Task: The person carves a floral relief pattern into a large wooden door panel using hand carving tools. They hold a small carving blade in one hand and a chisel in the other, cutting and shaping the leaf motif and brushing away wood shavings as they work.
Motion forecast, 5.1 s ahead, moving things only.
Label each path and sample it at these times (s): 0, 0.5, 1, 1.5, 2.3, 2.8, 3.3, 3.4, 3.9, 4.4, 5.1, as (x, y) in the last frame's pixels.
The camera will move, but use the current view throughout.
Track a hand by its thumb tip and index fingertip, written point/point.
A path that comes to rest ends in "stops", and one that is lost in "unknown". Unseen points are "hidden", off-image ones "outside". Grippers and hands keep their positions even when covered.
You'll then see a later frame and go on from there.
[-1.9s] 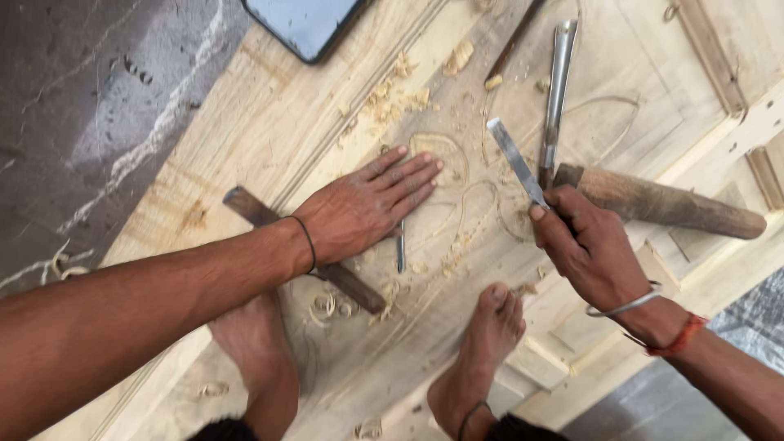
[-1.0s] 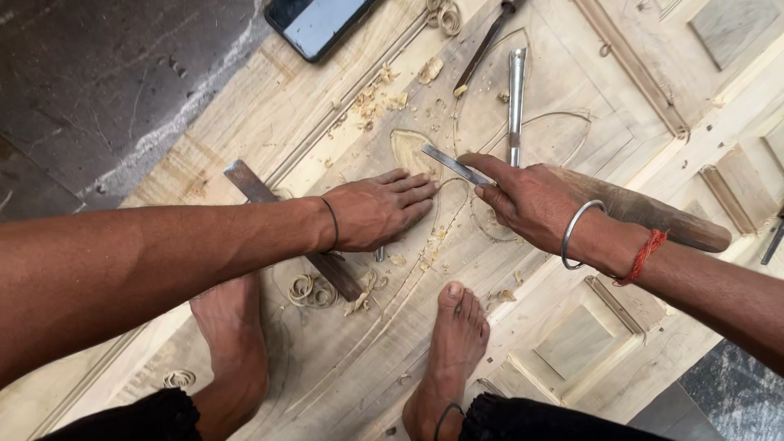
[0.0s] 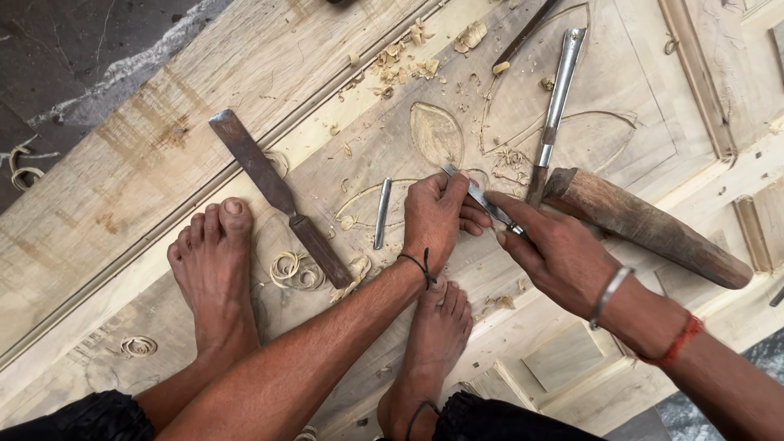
small flat steel chisel with dark wooden handle: (514, 228) (511, 235) (516, 225) (521, 225) (514, 221) (516, 220) (522, 220) (517, 215) (509, 209) (514, 212) (508, 207)
left hand: (463, 173)/(474, 193) (452, 179)/(468, 204) (454, 174)/(468, 204) (458, 174)/(473, 203) (457, 169)/(473, 198) (458, 170)/(475, 199) (460, 170)/(476, 199) (458, 169)/(472, 196) (451, 161)/(467, 189) (457, 163)/(470, 189) (457, 156)/(469, 186)
right hand: (496, 239)/(487, 189) (540, 272)/(529, 238) (544, 262)/(532, 226) (547, 263)/(537, 229) (542, 256)/(526, 221) (543, 253)/(536, 226) (545, 251)/(538, 220) (545, 251)/(538, 222) (539, 246)/(525, 214) (541, 245)/(526, 214) (531, 241)/(523, 211)

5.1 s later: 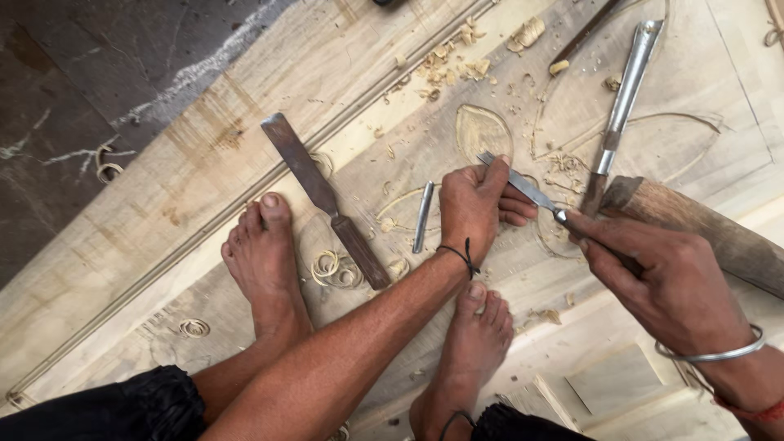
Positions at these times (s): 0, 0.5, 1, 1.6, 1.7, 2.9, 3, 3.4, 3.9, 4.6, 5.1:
small flat steel chisel with dark wooden handle: (560, 214) (552, 214) (547, 214) (540, 215) (543, 220) (530, 211) (527, 206) (528, 211) (530, 210) (529, 208) (523, 207)
left hand: (505, 158)/(517, 190) (501, 154)/(514, 187) (499, 152)/(509, 183) (495, 148)/(503, 183) (497, 151)/(503, 185) (491, 139)/(498, 176) (489, 134)/(494, 172) (492, 139)/(495, 178) (491, 140)/(495, 179) stops
right hand: (585, 254)/(577, 220) (578, 253)/(567, 219) (571, 253)/(560, 220) (557, 251)/(550, 219) (561, 253)/(554, 223) (542, 243)/(539, 211) (543, 244)/(539, 210) (542, 244)/(535, 210) (547, 243)/(541, 207) (547, 243)/(542, 208) (541, 242)/(533, 208)

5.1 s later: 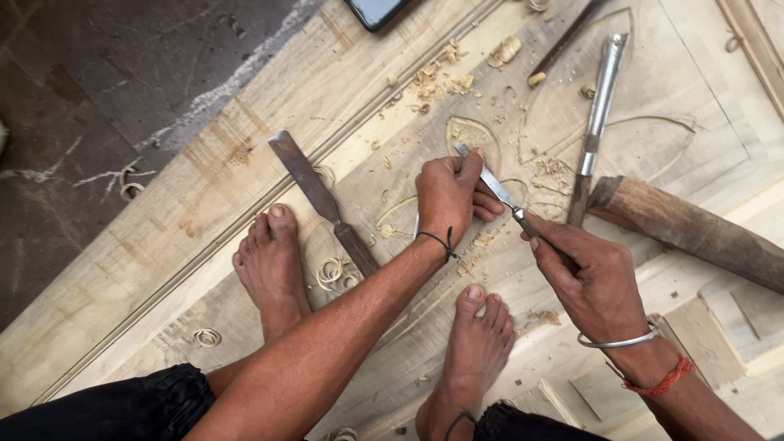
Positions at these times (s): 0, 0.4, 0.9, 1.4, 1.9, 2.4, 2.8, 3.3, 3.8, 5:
small flat steel chisel with dark wooden handle: (517, 213) (516, 213) (511, 212) (533, 209) (560, 234) (576, 227) (581, 227) (577, 224) (567, 225) (543, 221)
left hand: (478, 150)/(485, 185) (479, 149)/(486, 184) (477, 146)/(485, 181) (496, 163)/(504, 194) (506, 186)/(521, 212) (510, 184)/(532, 202) (513, 185)/(536, 206) (508, 185)/(529, 207) (503, 181)/(527, 205) (494, 169)/(509, 200)
right hand: (535, 246)/(526, 214) (531, 243)/(527, 215) (523, 246)/(519, 215) (544, 244)/(546, 210) (587, 274)/(580, 241) (611, 261)/(605, 236) (615, 260)/(606, 235) (610, 258)/(601, 231) (604, 258)/(591, 226) (569, 251)/(561, 221)

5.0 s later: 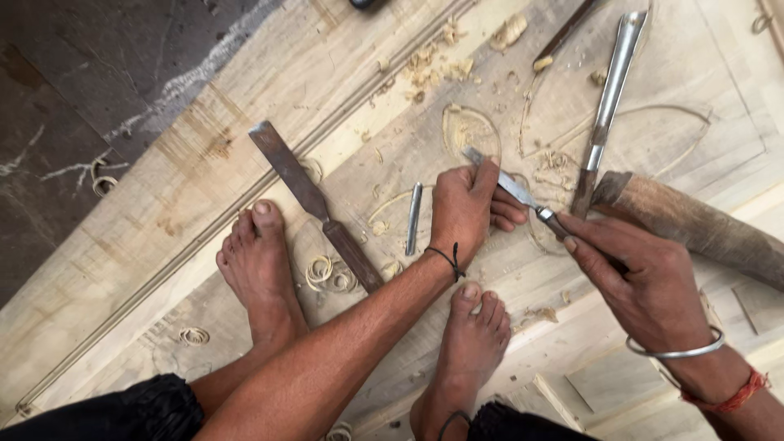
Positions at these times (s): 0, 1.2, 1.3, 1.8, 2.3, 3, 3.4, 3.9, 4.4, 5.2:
small flat steel chisel with dark wooden handle: (544, 213) (526, 208) (522, 198) (527, 202) (556, 220) (565, 218) (555, 215) (545, 213) (536, 216) (528, 220)
left hand: (493, 157)/(508, 190) (484, 141)/(497, 177) (480, 136)/(497, 167) (485, 140)/(500, 172) (502, 162)/(519, 190) (507, 169)/(523, 196) (500, 163)/(519, 188) (495, 158)/(509, 189) (490, 157)/(503, 187) (485, 154)/(498, 183)
right hand: (570, 246)/(562, 214) (543, 237)/(539, 209) (542, 231)/(541, 205) (546, 236)/(543, 208) (592, 268)/(580, 231) (597, 259)/(589, 230) (588, 253)/(580, 220) (573, 254)/(565, 220) (561, 258)/(557, 224) (550, 259)/(545, 228)

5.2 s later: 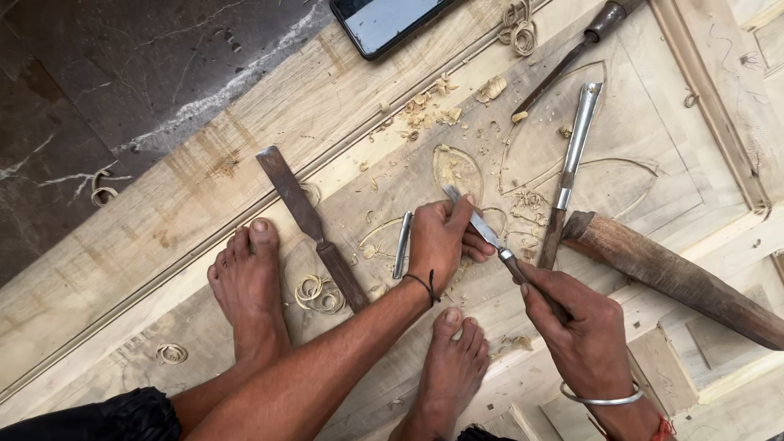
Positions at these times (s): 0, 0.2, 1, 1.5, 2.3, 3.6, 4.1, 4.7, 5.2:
small flat steel chisel with dark wooden handle: (505, 254) (499, 250) (490, 245) (482, 239) (454, 239) (418, 230) (429, 239) (427, 233) (423, 237)
left hand: (468, 192)/(478, 219) (466, 186)/(475, 215) (464, 180)/(473, 208) (458, 173)/(470, 200) (450, 169)/(459, 195) (444, 170)/(442, 197) (446, 183)/(451, 205) stops
right hand: (524, 290)/(520, 261) (519, 284)/(516, 260) (507, 284)/(505, 255) (494, 278)/(494, 251) (455, 281)/(456, 256) (402, 259)/(381, 262) (421, 272)/(400, 265) (421, 262)/(398, 265) (419, 268)/(395, 270)

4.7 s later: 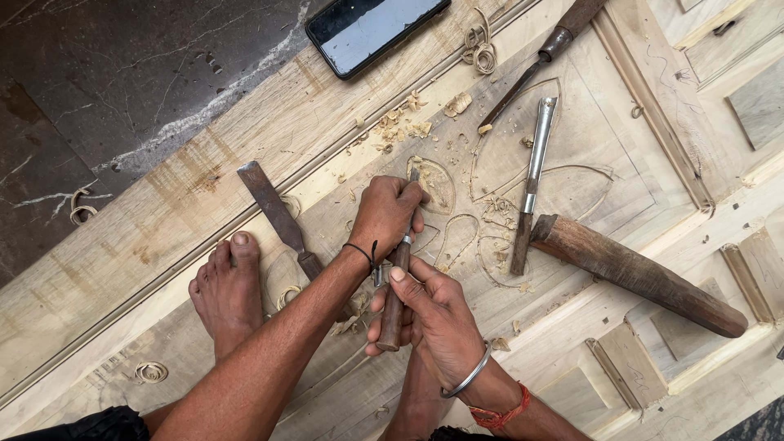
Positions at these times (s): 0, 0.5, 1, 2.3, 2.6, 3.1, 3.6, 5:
small flat steel chisel with dark wooden handle: (405, 241) (402, 246) (390, 239) hidden (405, 218) (469, 227) (493, 237) (468, 280)
left hand: (420, 188)/(426, 209) (418, 191)/(425, 211) (413, 189)/(416, 209) (391, 225)/(393, 202) (399, 225)/(405, 200) (422, 237)/(434, 214) (438, 236)/(443, 208) (453, 222)/(465, 239)
right hand: (399, 268)/(378, 273) (397, 274)/(375, 278) (375, 262)/(356, 269) unknown

